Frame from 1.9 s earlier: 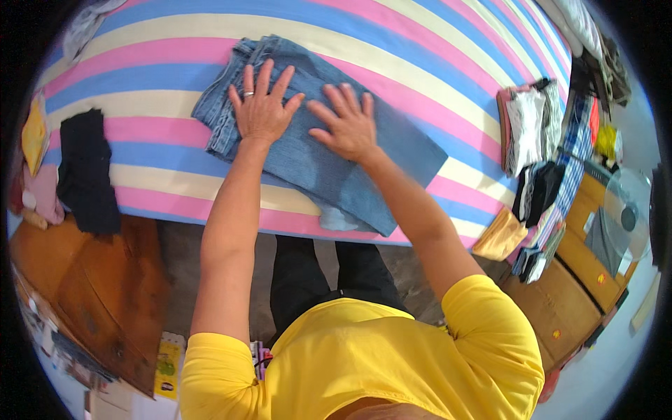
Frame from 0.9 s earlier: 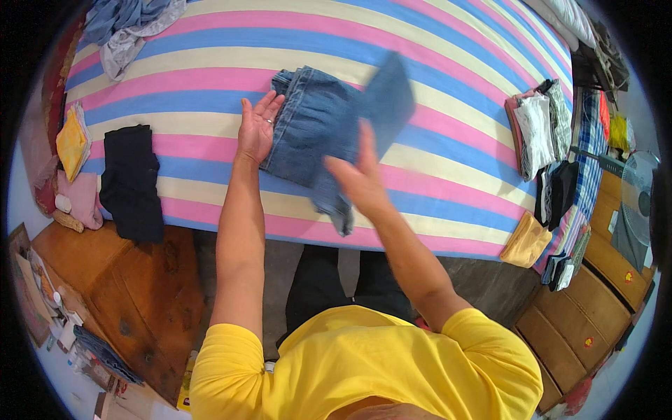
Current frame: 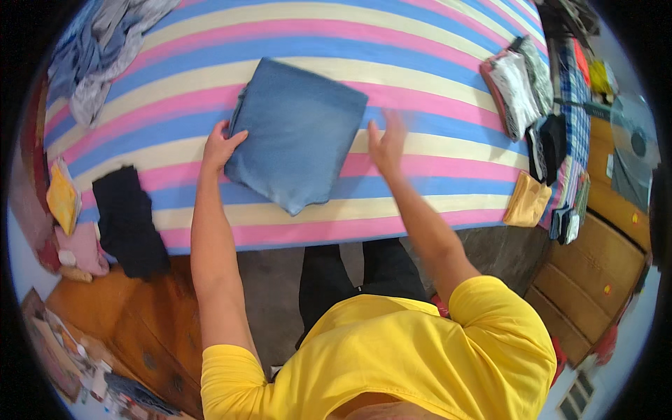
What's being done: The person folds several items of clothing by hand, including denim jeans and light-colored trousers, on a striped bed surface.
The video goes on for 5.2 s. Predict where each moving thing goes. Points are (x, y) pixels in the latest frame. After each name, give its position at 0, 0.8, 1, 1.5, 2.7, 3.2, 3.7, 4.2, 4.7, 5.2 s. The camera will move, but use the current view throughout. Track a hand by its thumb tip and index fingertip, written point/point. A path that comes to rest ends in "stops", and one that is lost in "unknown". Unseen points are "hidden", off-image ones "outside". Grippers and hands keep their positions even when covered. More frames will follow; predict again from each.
blue denim jeans: (294, 131) (383, 152) (383, 150) (375, 155) (423, 173) (417, 171) (425, 171) (380, 164) (393, 166) (502, 197)
left hand: (245, 132)/(232, 122) (364, 173)/(334, 141) (366, 179)/(337, 148) (343, 167)/(332, 134) (350, 168)/(316, 160) (329, 159)/(301, 153) (334, 162)/(304, 145) (310, 147)/(317, 152) (365, 176)/(357, 169) (475, 211)/(469, 186)
right hand: (370, 125)/(384, 111) (375, 151)/(336, 156) (368, 156)/(341, 159) (360, 150)/(345, 142) (429, 191)/(430, 181) (465, 192)/(472, 184) (468, 188)/(466, 181) (338, 185)/(344, 149) (359, 175)/(381, 148) (480, 186)/(466, 179)

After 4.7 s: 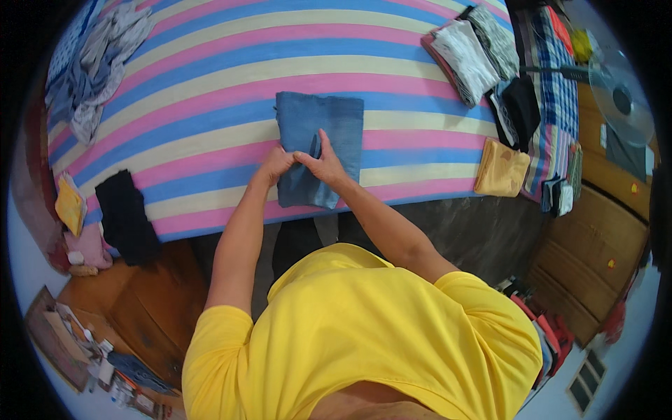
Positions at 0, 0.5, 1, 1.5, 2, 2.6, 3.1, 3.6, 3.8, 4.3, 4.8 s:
blue denim jeans: (320, 142) (416, 152) (439, 147) (583, 129) (527, 110) (518, 103) stops
left hand: (305, 155)/(303, 152) (414, 175)/(404, 151) (453, 188)/(446, 173) (426, 163)/(419, 159) (402, 184)/(395, 183) (395, 195)/(387, 196) (382, 202)/(375, 198) (330, 327)/(337, 317) outside unknown
right hand: (299, 155)/(322, 129) (414, 149)/(400, 144) (427, 158)/(425, 153) (566, 138)/(574, 125) (511, 121)/(511, 107) (506, 104)/(518, 103) (456, 142)/(460, 134) (374, 179)/(375, 173) (356, 181)/(356, 173) (315, 160)/(317, 158) (224, 161)/(230, 134)

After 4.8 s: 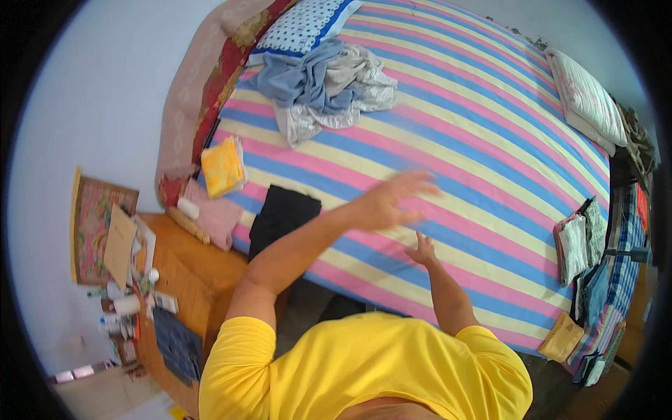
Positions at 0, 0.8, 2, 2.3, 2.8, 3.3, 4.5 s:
light blue trousers: (299, 80) (320, 72) (463, 320) (481, 354) (498, 381) (519, 370) (572, 360)
left hand: (419, 219)/(437, 192) (344, 98)/(341, 102) (491, 296)/(503, 273) (521, 331)/(541, 289) (472, 366)/(489, 348) (544, 334)/(552, 324) unknown
right hand: (404, 249)/(417, 232) (405, 259)/(427, 238) (450, 328)/(442, 299) (492, 350)/(488, 333) (529, 361)/(525, 355) (541, 343)/(563, 323) unknown

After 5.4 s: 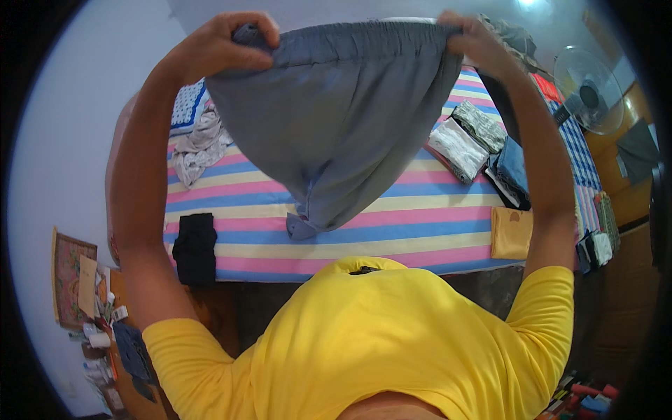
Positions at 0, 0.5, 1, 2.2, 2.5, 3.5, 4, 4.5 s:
light blue trousers: (331, 115) (263, 99) (211, 92) hidden hidden (339, 105) (459, 120) (413, 116)

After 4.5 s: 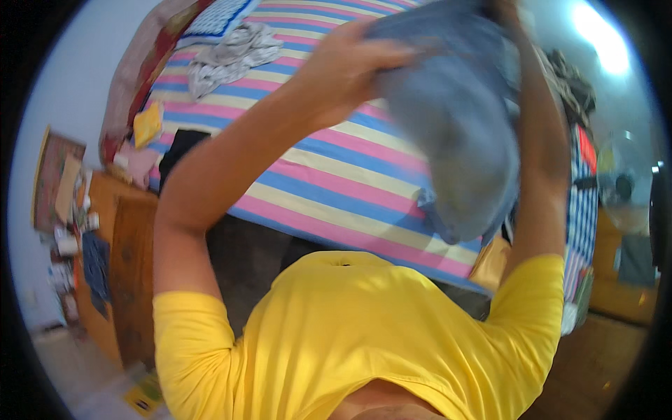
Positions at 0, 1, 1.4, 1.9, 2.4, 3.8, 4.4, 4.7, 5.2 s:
light blue trousers: (462, 121) (284, 175) (295, 181) (301, 174) (314, 152) (327, 171) (328, 161) (327, 167) (336, 167)
left hand: (403, 60)/(408, 36) (198, 187)/(193, 176) (234, 202)/(238, 189) (269, 139)/(267, 137) (273, 117)/(273, 110) (270, 124)/(269, 124) (295, 154)/(300, 149) (310, 184)/(309, 181) (304, 180)/(302, 175)
right hand: (477, 8)/outside (407, 230)/(417, 242) (438, 258)/(438, 259) (430, 171)/(438, 171) (438, 96)/(438, 99) (440, 151)/(440, 152) (428, 139)/(432, 133) (422, 158)/(428, 153) (458, 158)/(459, 161)

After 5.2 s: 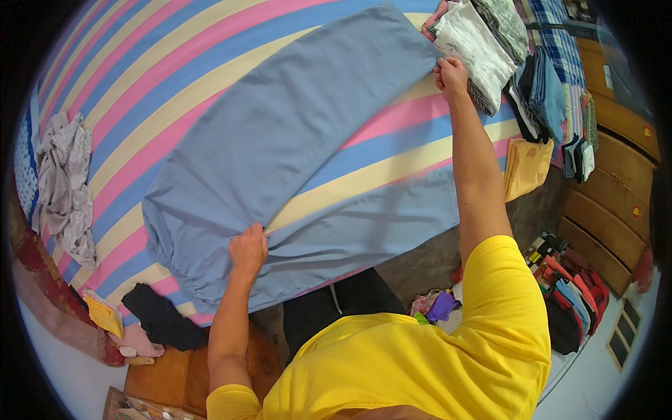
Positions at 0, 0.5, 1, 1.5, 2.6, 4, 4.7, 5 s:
light blue trousers: (284, 194) (274, 207) (265, 220) (280, 207) (271, 209) (299, 193) (315, 239) (322, 235)
left hand: (263, 236)/(257, 234) (272, 240)/(264, 229) (196, 272)/(185, 284) (179, 283)/(180, 282) (175, 296)/(179, 289) (187, 286)/(192, 280) (218, 259)/(211, 250) (224, 262)/(223, 251)
right hand: (437, 57)/(440, 60) (437, 70)/(444, 71) (355, 95)/(361, 67) (438, 190)/(453, 187) (500, 168)/(495, 161) (450, 151)/(451, 147) (424, 177)/(422, 166) (442, 197)/(444, 191)

